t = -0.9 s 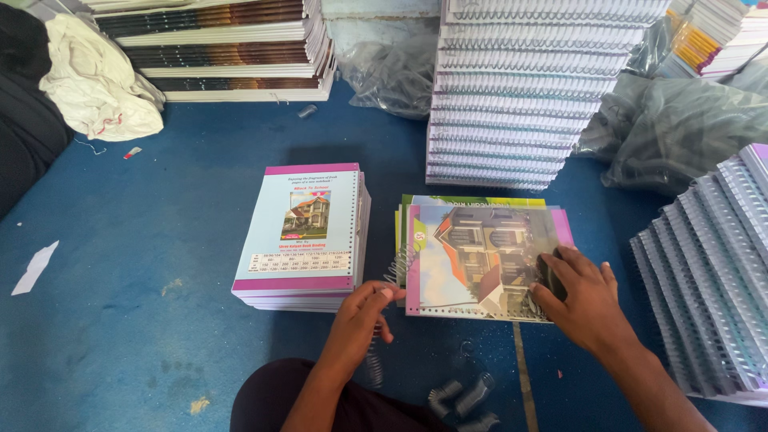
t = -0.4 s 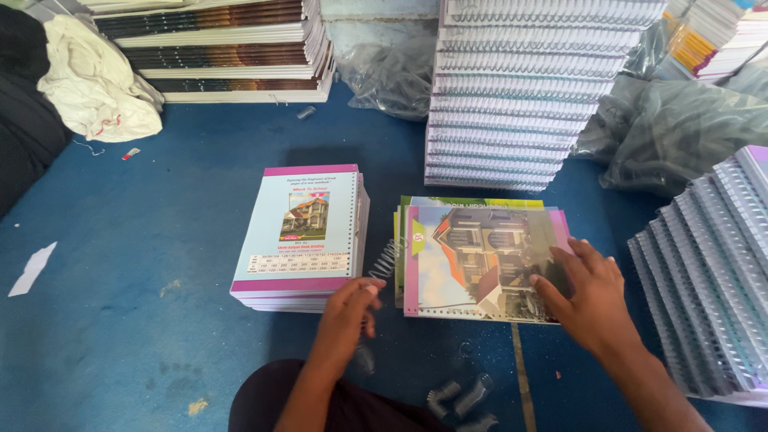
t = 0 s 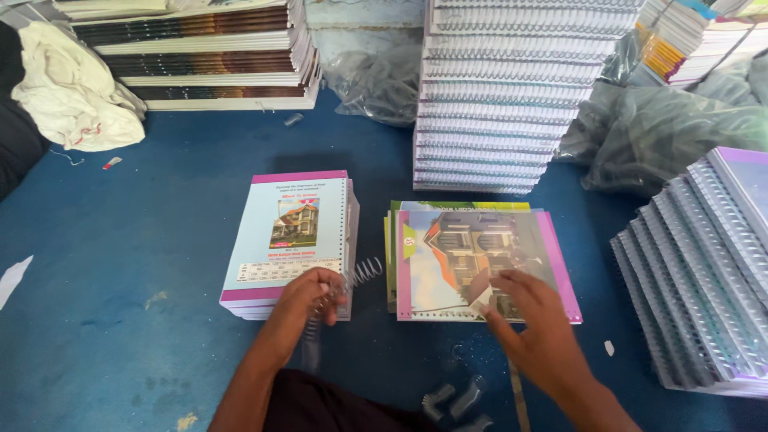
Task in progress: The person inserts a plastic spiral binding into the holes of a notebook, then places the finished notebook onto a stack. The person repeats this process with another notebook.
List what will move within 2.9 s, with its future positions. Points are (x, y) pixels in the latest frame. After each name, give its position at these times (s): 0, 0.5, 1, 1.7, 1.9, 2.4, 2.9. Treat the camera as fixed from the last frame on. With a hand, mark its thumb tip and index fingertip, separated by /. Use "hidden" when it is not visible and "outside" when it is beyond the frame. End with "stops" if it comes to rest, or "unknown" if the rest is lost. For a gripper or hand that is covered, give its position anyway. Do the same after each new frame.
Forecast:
clear plastic spiral binding coil: (329, 296) (360, 307) (367, 320) (367, 320) (374, 318) stops
left hand: (325, 284)/(341, 285) (378, 319)/(370, 306) (390, 324)/(386, 319) (386, 330)/(389, 317) (393, 329)/(395, 315) (393, 330)/(392, 319) (394, 321)/(392, 317)
right hand: (486, 315)/(493, 281) (459, 304)/(468, 273) (460, 307)/(468, 272) (460, 307)/(469, 271) (460, 307)/(470, 271) (459, 306)/(469, 272) (429, 325)/(428, 332)

